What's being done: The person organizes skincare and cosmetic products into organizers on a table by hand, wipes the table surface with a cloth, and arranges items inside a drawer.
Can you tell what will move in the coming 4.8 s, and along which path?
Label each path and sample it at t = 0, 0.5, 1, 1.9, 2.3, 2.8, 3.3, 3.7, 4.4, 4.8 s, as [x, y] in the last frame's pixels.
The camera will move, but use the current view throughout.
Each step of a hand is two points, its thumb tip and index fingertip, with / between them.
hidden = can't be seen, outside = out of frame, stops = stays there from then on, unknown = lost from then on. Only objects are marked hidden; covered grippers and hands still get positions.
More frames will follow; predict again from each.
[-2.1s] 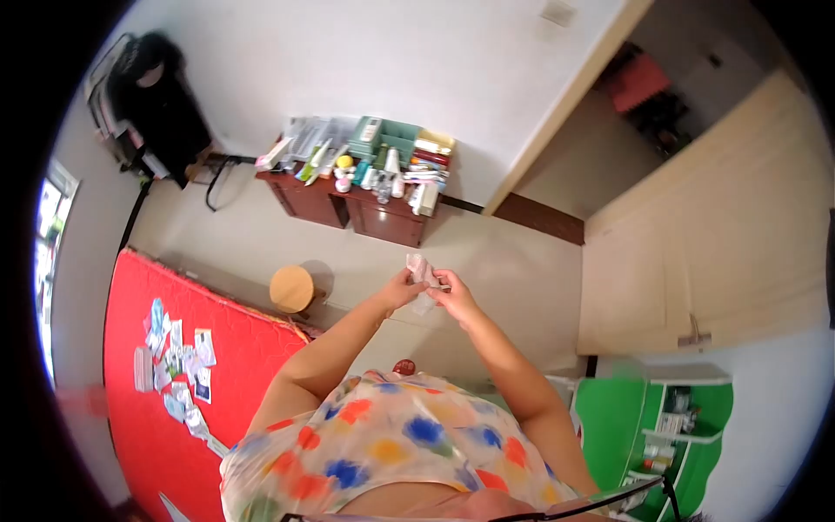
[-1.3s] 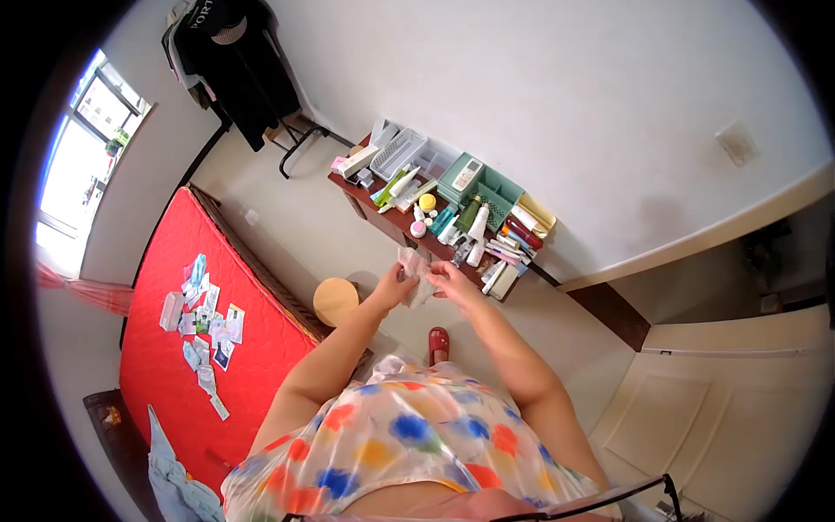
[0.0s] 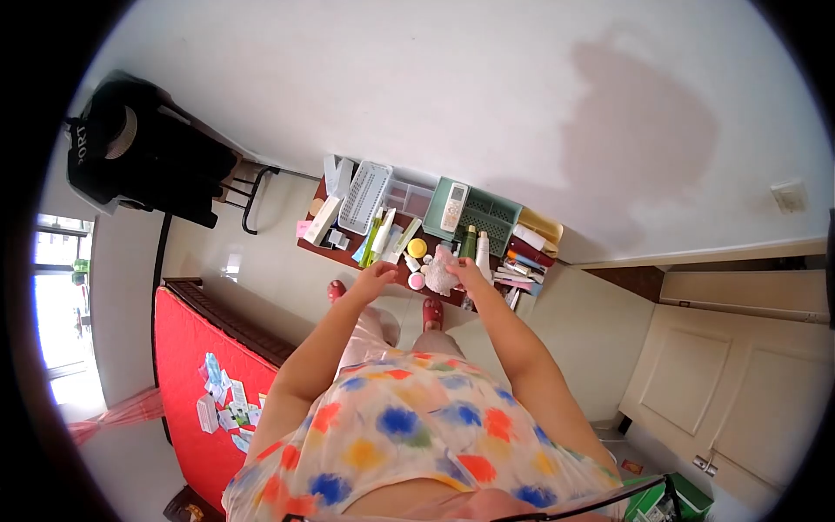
pinkish white cloth: [441, 271] [443, 270] [423, 261] [397, 227] stops
white bottle with gold cap: [531, 238] [531, 238] [531, 238] [531, 238] [531, 238] [531, 238] [531, 238] [543, 249] [554, 233] [510, 207]
left hand: [394, 272]/[396, 268] [405, 262]/[409, 259] [376, 259]/[381, 257] [443, 261]/[450, 259] [456, 281]/[464, 279] [468, 289]/[472, 285] [439, 267]/[446, 261] [515, 263]/[530, 250] [542, 241]/[555, 227] [512, 214]/[516, 192]
right hand: [443, 265]/[452, 260] [446, 265]/[454, 261] [426, 253]/[438, 251] [473, 241]/[472, 237] [471, 254]/[471, 251] [500, 283]/[500, 279] [548, 262]/[556, 260] [556, 259]/[572, 258] [549, 251]/[552, 251] [540, 240]/[552, 239]

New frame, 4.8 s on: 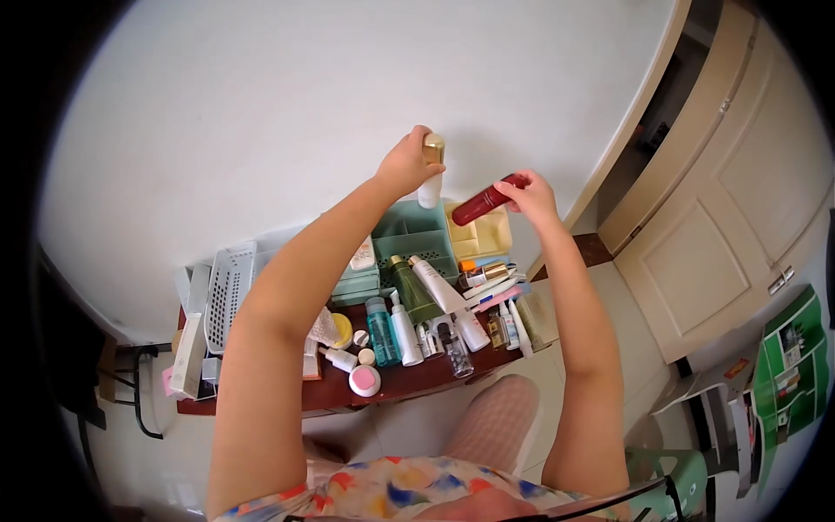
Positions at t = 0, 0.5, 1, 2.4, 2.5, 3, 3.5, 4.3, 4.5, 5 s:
white bottle with gold cap: [432, 172] [418, 195] [420, 213] stops
dark red bottle: [488, 200] [446, 204] [435, 207] stops
olive green tube: [414, 292] [414, 292] [414, 292] hidden hidden [378, 209] [378, 208] [382, 214] stops
white squeeze tube: [438, 286] [438, 286] [438, 286] [443, 280] [446, 281] [425, 220] [402, 217] stops
left hand: [442, 169]/[429, 137] [424, 196]/[414, 166] [420, 213]/[413, 192] [418, 299]/[409, 300] [419, 287]/[408, 288] [376, 197]/[365, 211] [384, 200]/[375, 211] [391, 221]/[383, 221] [416, 296]/[407, 291] [441, 344]/[461, 321]
right hand: [496, 185]/[507, 182] [452, 206]/[455, 181] [435, 204]/[440, 184] [460, 297]/[466, 294] [459, 290]/[467, 290] [438, 220]/[448, 231] [410, 208]/[421, 217] [412, 217]/[423, 221] [446, 280]/[454, 279] [458, 357]/[471, 349]

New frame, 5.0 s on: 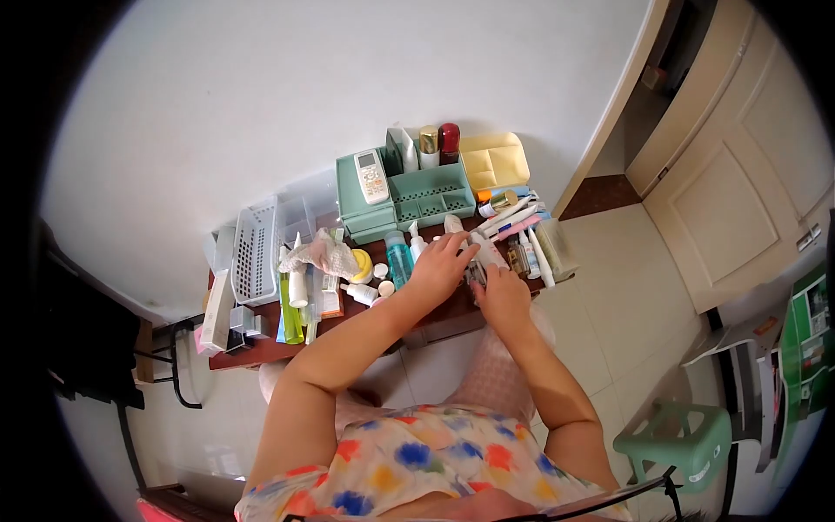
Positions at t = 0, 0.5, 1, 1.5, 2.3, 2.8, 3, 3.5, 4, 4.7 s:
frosted bottle with dark cap: [454, 227] [454, 227] [441, 194] [405, 166] [407, 181] stops
short white bottle with clear cap: [487, 251] [482, 249] [480, 240] [484, 195] [434, 190] stops
teal bottle: [399, 258] [399, 258] [399, 258] [399, 258] [399, 258] [399, 258] [399, 258] [405, 274] [399, 266] [397, 164]
white pump bottle: [417, 244] [417, 244] [417, 244] [417, 244] [417, 244] [417, 244] [417, 244] [424, 271] [428, 260] [439, 185]
left hand: [458, 272]/[475, 245] [457, 256]/[470, 246] [436, 201]/[436, 178] [408, 164]/[399, 149] [405, 179]/[405, 167] [395, 267]/[398, 250] [406, 271]/[400, 248] [409, 255]/[389, 235] [409, 254]/[380, 233] [410, 181]/[388, 143]
right hand: [475, 285]/[488, 275] [476, 272]/[492, 261] [481, 255]/[498, 242] [480, 202]/[492, 189] [429, 203]/[443, 185] [447, 216]/[453, 201] [429, 233]/[435, 227] [407, 235]/[419, 228] [405, 232]/[422, 221] [457, 156]/[468, 142]

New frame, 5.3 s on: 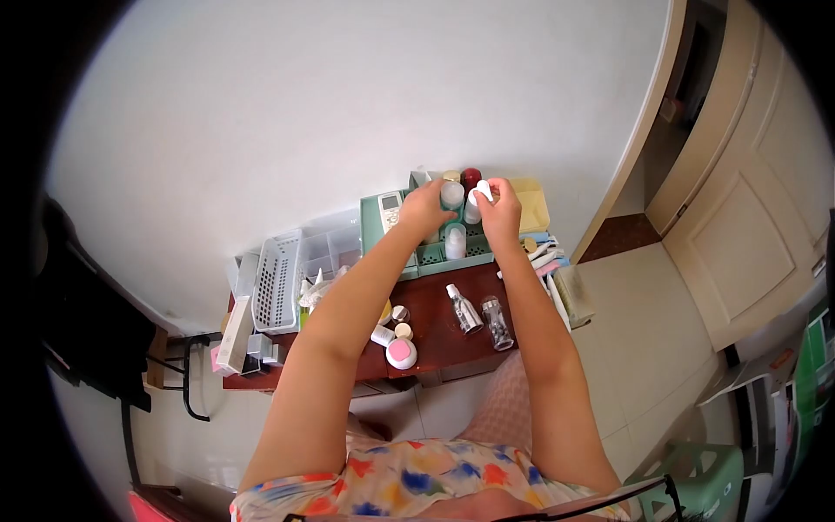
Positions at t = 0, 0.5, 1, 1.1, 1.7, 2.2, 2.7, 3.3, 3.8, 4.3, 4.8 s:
small clear spray bottle: [463, 311] [463, 311] [463, 311] [463, 311] [463, 311] [463, 311] [463, 311] [458, 311] [451, 266] [428, 229] [432, 248]
clear cylindrical bottle: [497, 324] [497, 324] [497, 324] [497, 324] [497, 324] [497, 324] [497, 324] [479, 329] [476, 301] [481, 236] [479, 240]
left hand: [454, 216]/[443, 184] [458, 221]/[452, 189] [442, 214]/[441, 182] [437, 215]/[438, 183] [456, 193]/[438, 181] [462, 213]/[446, 197] [476, 314]/[467, 277] [461, 312]/[437, 295] [457, 270]/[459, 267] [435, 231]/[430, 217] [431, 251]/[432, 238]
right hand: [476, 192]/[488, 183] [473, 198]/[482, 192] [484, 213]/[493, 195] [485, 219]/[494, 201] [478, 216]/[485, 196] [475, 218]/[482, 195] [484, 275]/[491, 252] [474, 313]/[489, 296] [472, 295]/[484, 268] [477, 241]/[488, 215] [476, 249]/[485, 223]

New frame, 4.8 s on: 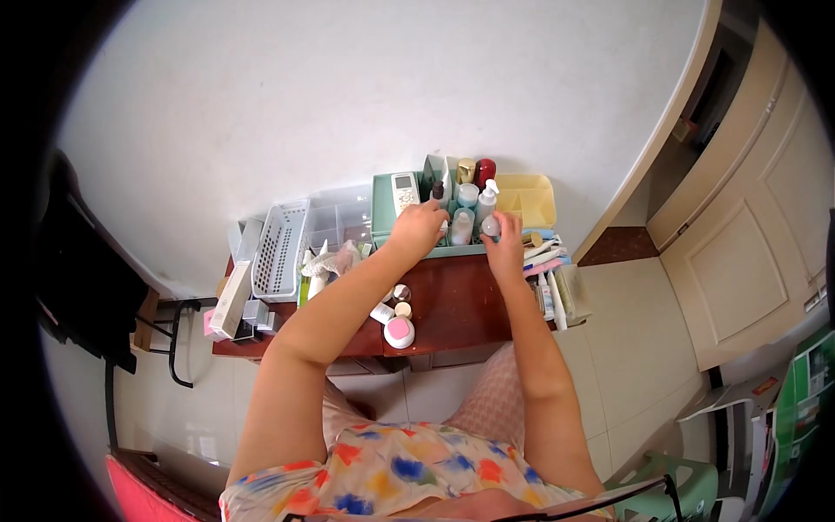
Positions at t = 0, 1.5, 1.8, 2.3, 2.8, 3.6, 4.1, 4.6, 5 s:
white remote control: [404, 192] [391, 193] [356, 198] [308, 209] [320, 204] [318, 213] stops
small jar with silver lid: [402, 292] [402, 292] [402, 292] [402, 292] [402, 292] [402, 292] [396, 268] [389, 240] [383, 215]
small jar with beige lid: [403, 311] [403, 311] [403, 311] [403, 311] [403, 311] [403, 311] [403, 311] [405, 308] [427, 243]
left hand: [440, 234]/[443, 221] [413, 226]/[417, 212] [376, 246]/[381, 228] [313, 263]/[317, 248] [324, 241]/[320, 213] [373, 278]/[380, 263] [398, 296]/[405, 293] [398, 290]/[405, 286] [380, 226]/[388, 207]
right hand: [484, 237]/[496, 213] [435, 213]/[441, 193] [384, 196]/[400, 188] [321, 197]/[328, 197] [325, 203]/[334, 199] [401, 257]/[401, 252] [413, 319]/[403, 312] [407, 318]/[402, 305] [427, 251]/[430, 238]

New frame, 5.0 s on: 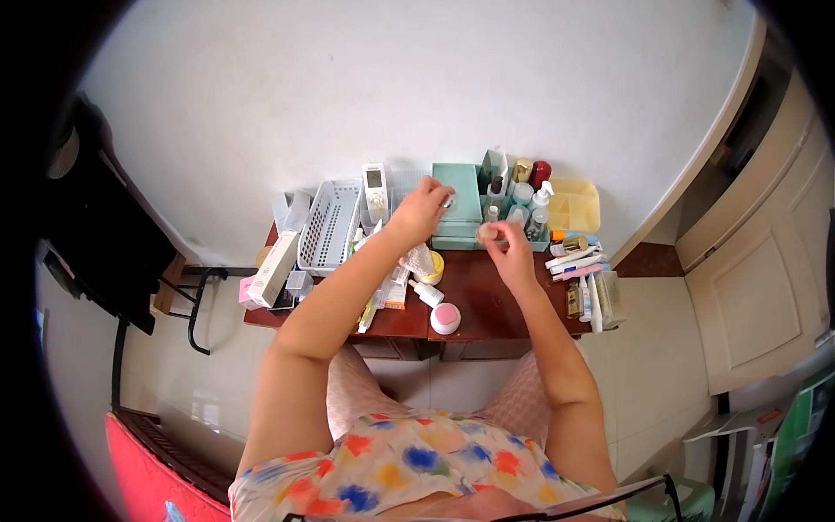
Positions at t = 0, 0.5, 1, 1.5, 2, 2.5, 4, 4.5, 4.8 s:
small jar with beige lid: [487, 234] [471, 205] stops
white jar with pink lid: [445, 318] [445, 318] [445, 318] [446, 317] [444, 316] [444, 315] [463, 163] stops
jar with yellow lid: [431, 268] [431, 268] [431, 268] [431, 268] [431, 268] [438, 269] [448, 179] stops
left hand: [443, 211]/[453, 194] [443, 212]/[445, 195] [413, 253]/[420, 230] [422, 306]/[436, 288] [429, 297]/[443, 281] [436, 280]/[439, 251] [445, 192]/[453, 165] [426, 194]/[434, 171] [478, 244]/[491, 230]
right hand: [485, 241]/[491, 229] [470, 213]/[474, 203] [480, 253]/[482, 235] [445, 328]/[455, 296] [439, 336]/[442, 300] [443, 335]/[444, 303] [475, 170]/[471, 162] [480, 185]/[473, 172] [511, 252]/[507, 243]

